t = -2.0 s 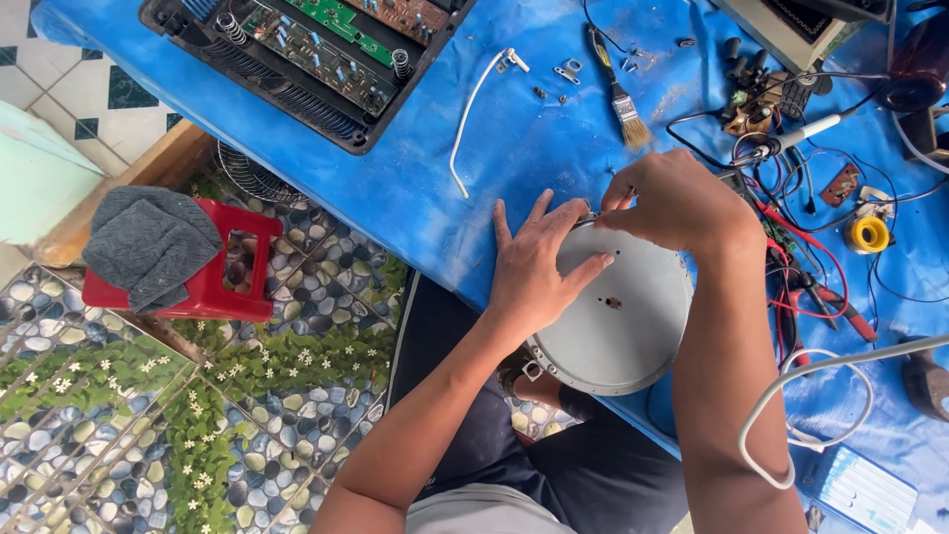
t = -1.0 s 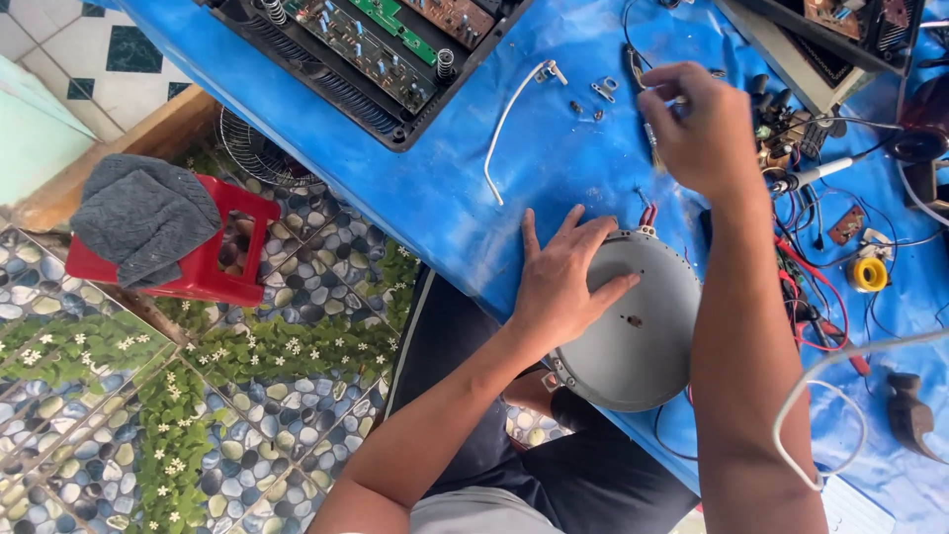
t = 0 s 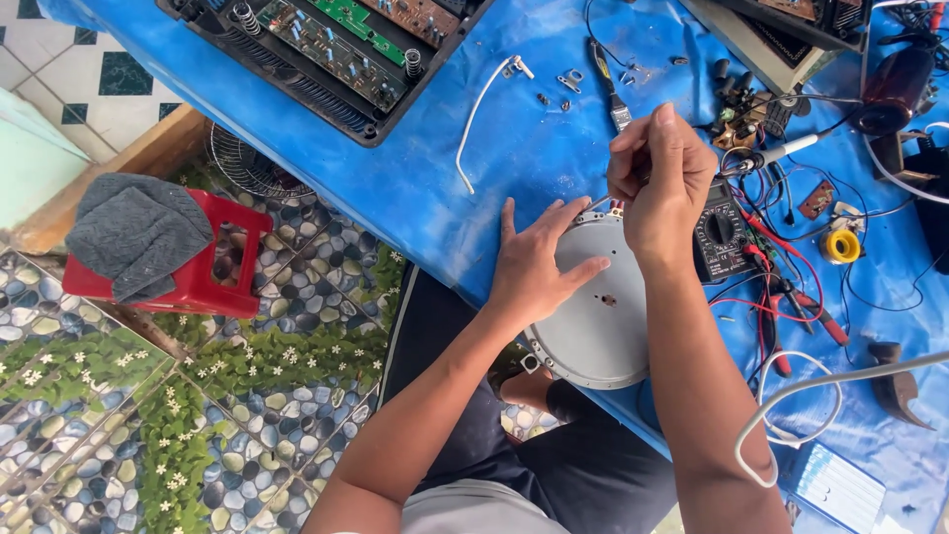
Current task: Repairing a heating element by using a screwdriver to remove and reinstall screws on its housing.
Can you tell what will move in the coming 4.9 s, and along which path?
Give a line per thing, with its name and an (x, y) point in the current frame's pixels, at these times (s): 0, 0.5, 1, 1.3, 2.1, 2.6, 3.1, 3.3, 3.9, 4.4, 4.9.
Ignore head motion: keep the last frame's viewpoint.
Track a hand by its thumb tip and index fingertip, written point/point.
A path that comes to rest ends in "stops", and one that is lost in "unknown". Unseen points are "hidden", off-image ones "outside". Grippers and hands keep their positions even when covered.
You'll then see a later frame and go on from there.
screwdriver: (609, 196) (608, 198) (606, 201) (607, 201) (629, 186) (627, 184) (621, 189) (618, 185) (619, 187) (625, 176) (624, 176)
right hand: (669, 113)/(617, 146) (679, 110)/(621, 154) (689, 116)/(642, 169) (698, 124)/(652, 179) (623, 172)/(647, 162) (615, 196)/(629, 171) (613, 173)/(646, 164) (611, 194)/(613, 170) (611, 196)/(610, 183) (609, 184)/(623, 163) (606, 178)/(630, 158)

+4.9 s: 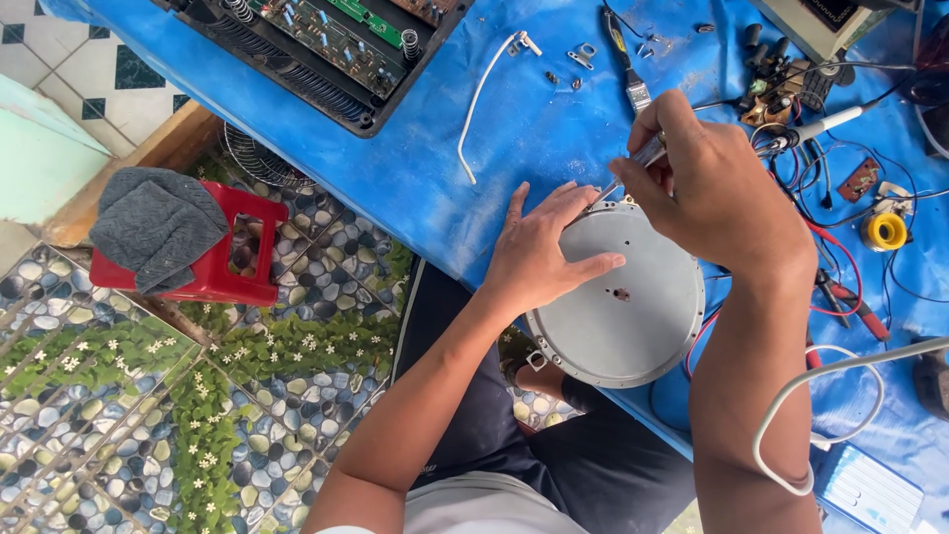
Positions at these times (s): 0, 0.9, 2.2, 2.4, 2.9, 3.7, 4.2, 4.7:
right hand: (614, 167)/(641, 144) (616, 162)/(649, 147) (634, 175)/(637, 170) (632, 159)/(665, 140) (626, 175)/(640, 163) (622, 171)/(636, 159) (622, 182)/(625, 171) (614, 176)/(639, 153)

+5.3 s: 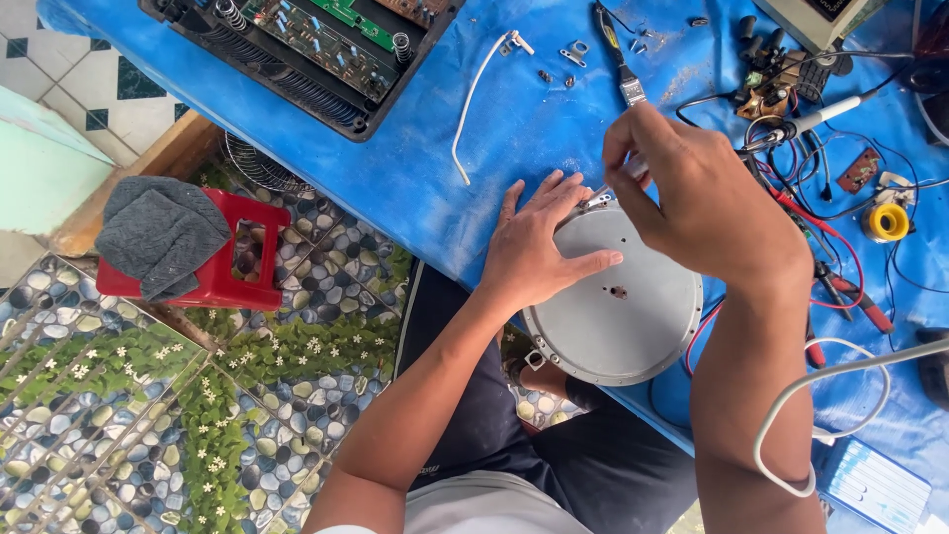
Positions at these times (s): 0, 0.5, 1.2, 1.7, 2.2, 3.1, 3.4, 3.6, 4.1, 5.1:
round grey metal heating element: (614, 294) (613, 294) (612, 294) (611, 294) (608, 293) (611, 293) (608, 295) (605, 293) (605, 315) (650, 294)
screwdriver: (629, 171) (644, 151) (628, 108) (621, 88) (621, 74) (622, 47) hidden hidden hidden hidden
small metal mounting bracket: (596, 200) (596, 200) (588, 202) (588, 107) (570, 108) (585, 57) stops
left hand: (617, 255)/(592, 193) (616, 256)/(591, 193) (622, 260)/(588, 197) (600, 231)/(573, 189) (598, 230)/(571, 188) (601, 233)/(574, 189) (577, 221)/(571, 192) (552, 226)/(556, 201) (570, 350)/(545, 286) (571, 344)/(541, 281)
right hand: (610, 171)/(613, 161) (631, 149)/(638, 126) (582, 201)/(582, 187) (596, 84)/(598, 86) (561, 101)/(576, 90) (592, 68)/(610, 41) (630, 139)/(630, 122) (634, 228)/(646, 202) (625, 268)/(661, 242) (759, 291)/(722, 297)

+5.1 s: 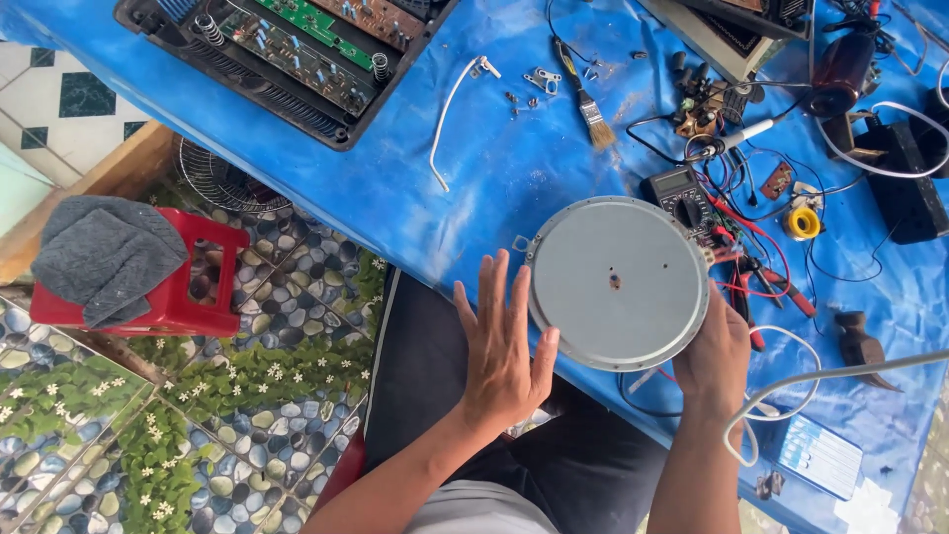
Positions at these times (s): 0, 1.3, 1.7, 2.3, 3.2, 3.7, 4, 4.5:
round grey metal heating element: (618, 283) (605, 263) (598, 278) (606, 274) (602, 272) stops
screwdriver: hidden hidden hidden (623, 146) (621, 166) (617, 176) stops
left hand: (553, 329)/(524, 271) (533, 254)/(526, 214) (582, 259)/(532, 209) (607, 254)/(548, 197) (605, 254)/(546, 198) stops
right hand: (709, 279)/(678, 288) (607, 202)/(650, 201) (621, 192)/(659, 215) (646, 74)/(628, 75) (641, 88)/(625, 87) (661, 101)/(647, 99) (670, 103)/(652, 99) (671, 110)/(652, 106)

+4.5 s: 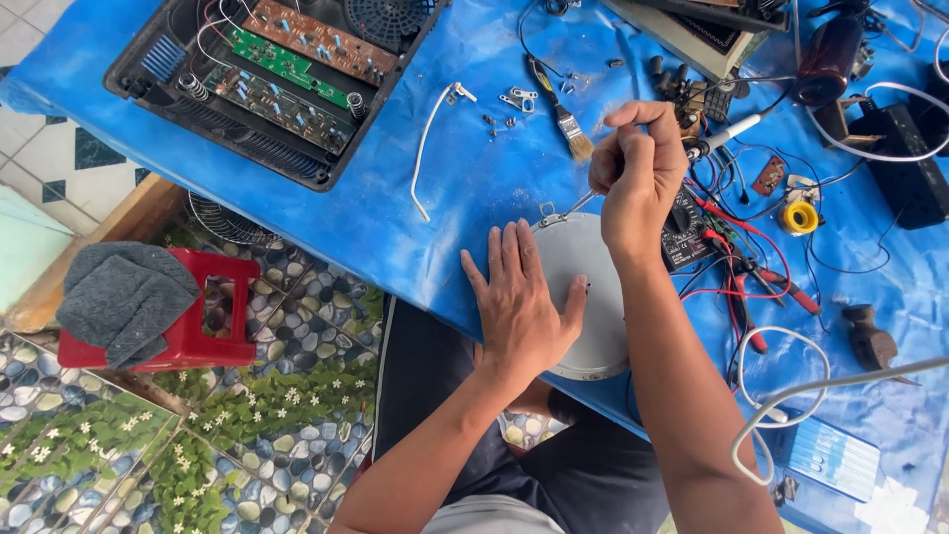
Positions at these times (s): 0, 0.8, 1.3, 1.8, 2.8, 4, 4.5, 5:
right hand: (633, 131)/(613, 129) (648, 123)/(632, 113) (644, 119)/(623, 107) (604, 151)/(590, 162) (629, 118)/(600, 125) (586, 186)/(590, 189) (583, 184)/(592, 178) (572, 201)/(580, 177)

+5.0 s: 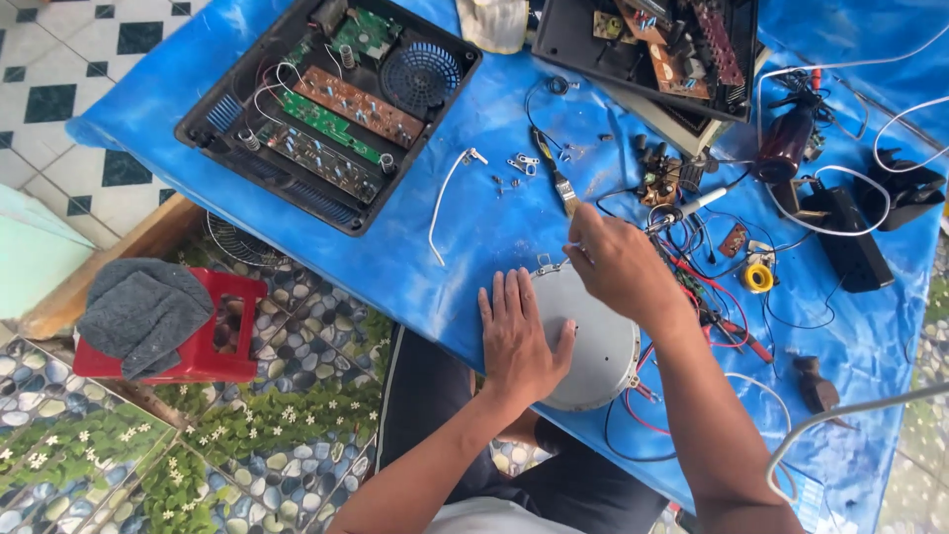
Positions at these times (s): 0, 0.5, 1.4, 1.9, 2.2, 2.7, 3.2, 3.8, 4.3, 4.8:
screwdriver: (572, 257) (572, 257) (580, 249) (582, 248) (587, 243) (587, 223) (575, 239) (555, 175) (570, 251) (560, 256)
right hand: (566, 254)/(574, 236) (580, 214)/(612, 250) (580, 239)/(595, 226) (576, 251)/(576, 235) (575, 240)/(575, 226) (583, 225)/(572, 216) (561, 251)/(562, 245) (536, 177)/(534, 169) (590, 185)/(599, 229) (590, 201)/(590, 242)

